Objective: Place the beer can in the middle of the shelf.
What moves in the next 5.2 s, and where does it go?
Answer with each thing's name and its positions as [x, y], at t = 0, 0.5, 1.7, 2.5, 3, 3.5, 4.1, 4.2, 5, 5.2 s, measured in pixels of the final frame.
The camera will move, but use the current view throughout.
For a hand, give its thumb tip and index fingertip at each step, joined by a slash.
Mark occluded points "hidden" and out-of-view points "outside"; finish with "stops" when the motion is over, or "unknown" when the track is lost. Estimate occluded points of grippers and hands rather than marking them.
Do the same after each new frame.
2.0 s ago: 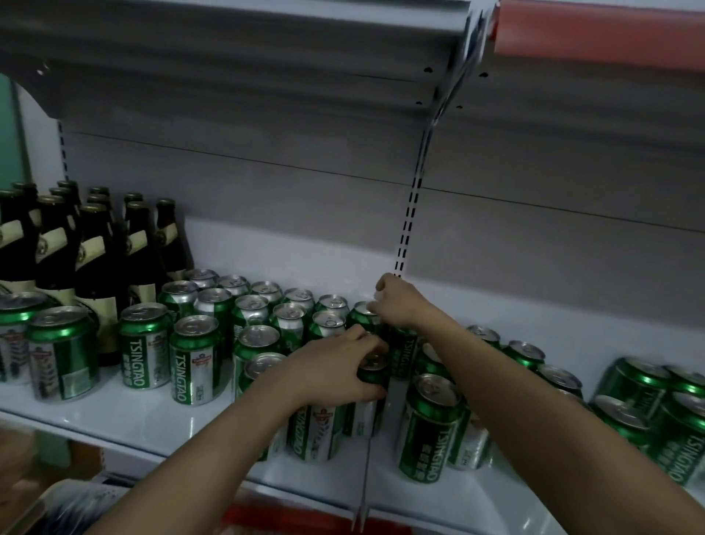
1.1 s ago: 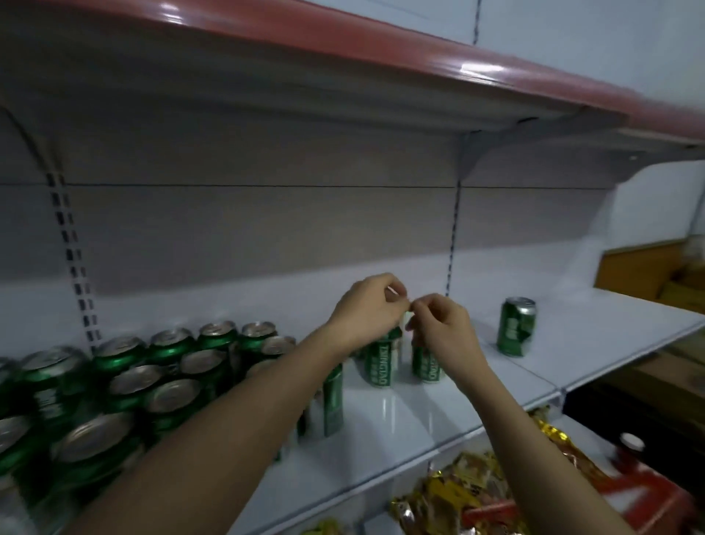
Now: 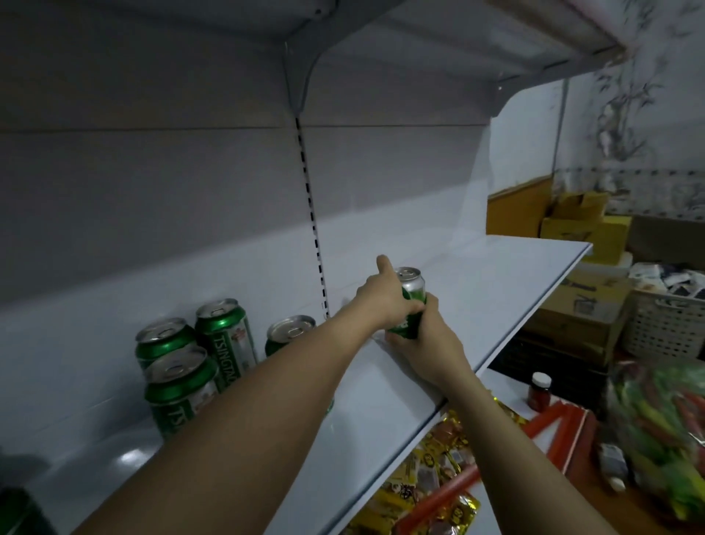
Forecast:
green Tsingtao beer can: [408, 301] [326, 244] hidden hidden hidden hidden hidden hidden hidden hidden
left hand: [423, 304]/[389, 268] [376, 207]/[308, 178] unknown
right hand: [387, 332]/[411, 304] [293, 306]/[344, 234] unknown

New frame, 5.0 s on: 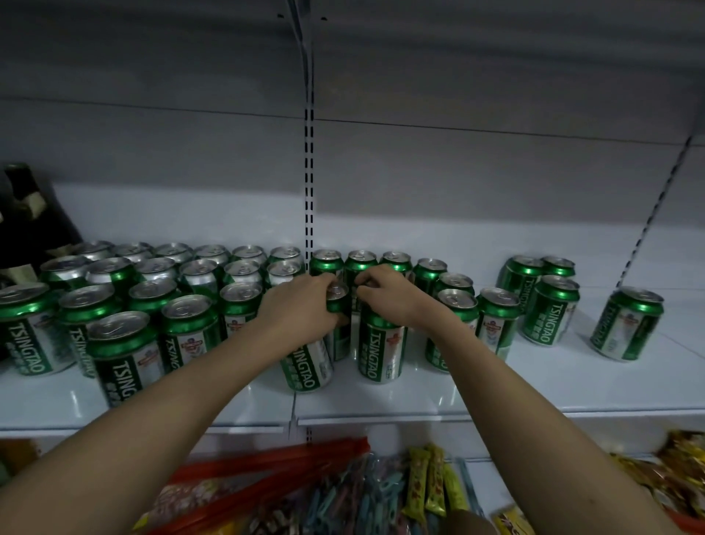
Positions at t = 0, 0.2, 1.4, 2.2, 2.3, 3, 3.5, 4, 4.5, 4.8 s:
green Tsingtao beer can: [306, 353] [273, 363] [246, 350] stops
green Tsingtao beer can: [338, 320] [317, 331] [286, 324] stops
green Tsingtao beer can: [381, 343] [371, 348] [356, 349] stops
green Tsingtao beer can: hidden hidden [348, 303] [348, 303] [348, 303] [348, 303] [350, 298] [348, 280] [345, 255] [333, 239]
left hand: [349, 313]/[336, 282] [332, 317]/[313, 288] [343, 265]/[321, 254] [337, 265]/[340, 246] [339, 265]/[342, 248] [340, 253]/[345, 240] [338, 304]/[349, 275] [341, 271]/[349, 248] [358, 244]/[350, 212] [331, 228]/[335, 197]
right hand: [354, 288]/[353, 291] [344, 292]/[337, 287] [364, 263]/[362, 252] [365, 233]/[376, 242] [374, 246]/[379, 248] [376, 237]/[381, 237] [369, 290]/[360, 280] [359, 262]/[360, 250] [342, 213]/[362, 211] [364, 206]/[350, 215]

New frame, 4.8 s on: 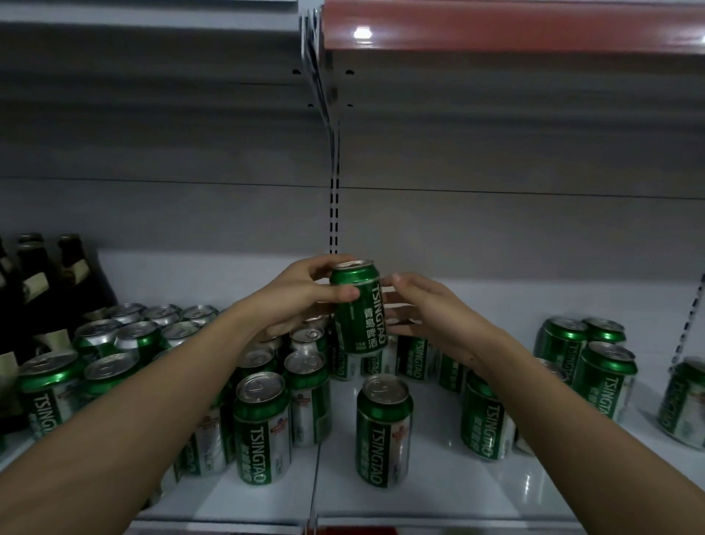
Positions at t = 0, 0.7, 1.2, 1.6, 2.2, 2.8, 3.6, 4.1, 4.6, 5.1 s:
green Tsingtao beer can: [383, 430] [383, 430] [383, 430] [383, 430] [382, 424] [403, 396] [412, 389] [415, 391] [406, 385] [390, 366]
green Tsingtao beer can: [358, 307] [351, 351] [349, 364] [352, 369] stops
left hand: [355, 298]/[360, 264] [360, 340]/[356, 309] [356, 351]/[357, 315] [384, 318]/[392, 308] [402, 430]/[380, 368] [394, 443]/[381, 374] [403, 458]/[387, 381] [415, 481]/[386, 386] [405, 441]/[383, 373] [397, 426]/[381, 371]
right hand: [389, 274]/[375, 282] [353, 369]/[365, 340] [370, 360]/[366, 359] [388, 332]/[378, 327] [392, 439]/[379, 388] [401, 423]/[412, 377] [409, 416]/[413, 378] [411, 420]/[427, 372] [404, 406]/[413, 370] [394, 396]/[399, 361]

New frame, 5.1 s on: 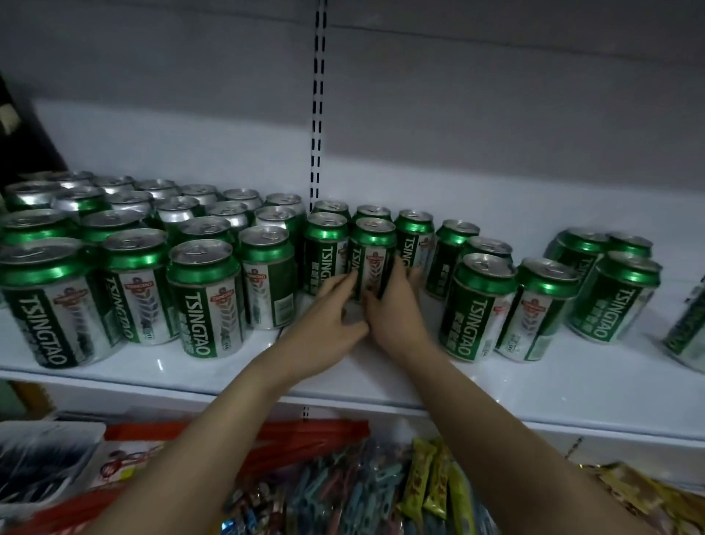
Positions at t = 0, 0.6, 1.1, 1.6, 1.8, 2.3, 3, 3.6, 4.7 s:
green Tsingtao beer can: [371, 259] [402, 258] stops
green Tsingtao beer can: [451, 257] [451, 257] [468, 230] [470, 205] [470, 210] [461, 238] [498, 223] stops
green Tsingtao beer can: [487, 249] [487, 249] [487, 249] [487, 249] [487, 249] [487, 249] [487, 249] [483, 252] [462, 182]
left hand: [368, 319]/[360, 263] [444, 209]/[460, 196] [463, 244]/[463, 227] [467, 186]/[468, 180] [460, 189]/[469, 184] [458, 235]/[460, 216] [486, 203]/[488, 203] [457, 265]/[470, 247] [464, 218]/[455, 134]
right hand: [371, 292]/[382, 256] [486, 159]/[479, 157] [463, 230]/[460, 228] [481, 186]/[466, 179] [477, 195]/[466, 186] [466, 238]/[465, 232] [498, 214]/[485, 204] [501, 259]/[473, 242] [485, 150]/[466, 141]

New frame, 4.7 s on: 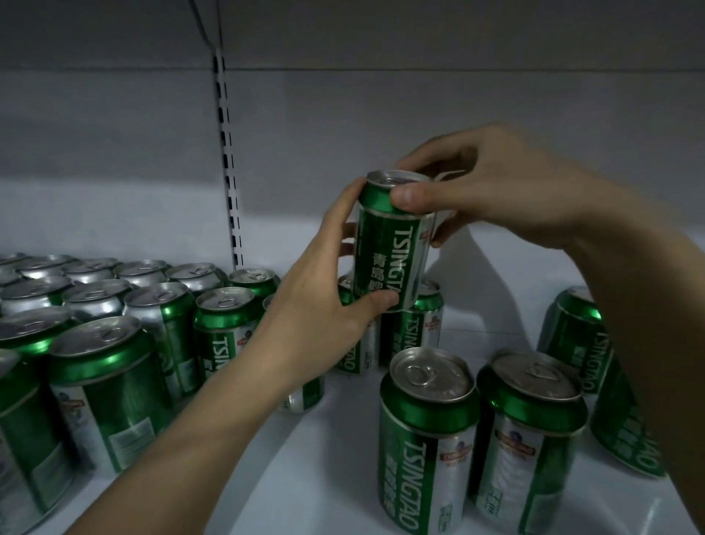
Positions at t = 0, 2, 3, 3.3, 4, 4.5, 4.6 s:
green Tsingtao beer can: [391, 240] [416, 424] stops
green Tsingtao beer can: [427, 441] [437, 411] [434, 311] [434, 344] [425, 363] [425, 361] [419, 374]
left hand: [400, 290]/[364, 176] [411, 409]/[427, 371] [431, 305]/[421, 244] [427, 335]/[423, 286] [446, 364]/[442, 294] [451, 345]/[436, 296] [450, 324]/[443, 300]
right hand: [399, 195]/[388, 186] [465, 357]/[424, 339] [458, 265]/[441, 249] [457, 302]/[447, 295] [446, 321]/[448, 324] [504, 236]/[467, 284] [524, 229]/[479, 275]

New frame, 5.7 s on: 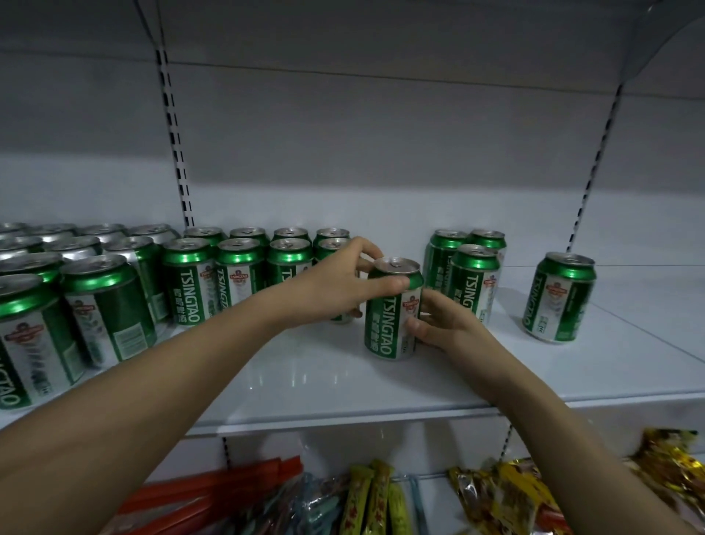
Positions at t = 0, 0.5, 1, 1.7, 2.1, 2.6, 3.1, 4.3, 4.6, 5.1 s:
green Tsingtao beer can: [393, 309] [410, 275] [393, 221] [375, 252] [398, 251] [398, 251] [398, 251] [398, 251] [398, 251] hidden
green Tsingtao beer can: [473, 282] [473, 282] [473, 282] [473, 282] [473, 282] [473, 282] [475, 282] [468, 277] [432, 273] [384, 279]
left hand: [404, 277]/[387, 261] [425, 256]/[408, 222] [405, 216]/[387, 190] [381, 247]/[366, 225] [397, 208]/[398, 198] [448, 223]/[451, 212] [478, 289]/[470, 264] [481, 256]/[464, 225] [448, 257]/[440, 236] [393, 265]/[390, 253]
right hand: [406, 320]/[395, 294] [398, 297]/[423, 264] [382, 236]/[402, 216] [363, 271]/[380, 250] [394, 237]/[397, 222] [493, 223]/[490, 207] [477, 288]/[487, 255] [456, 295]/[470, 260] [418, 289]/[438, 256] [369, 294]/[391, 269]

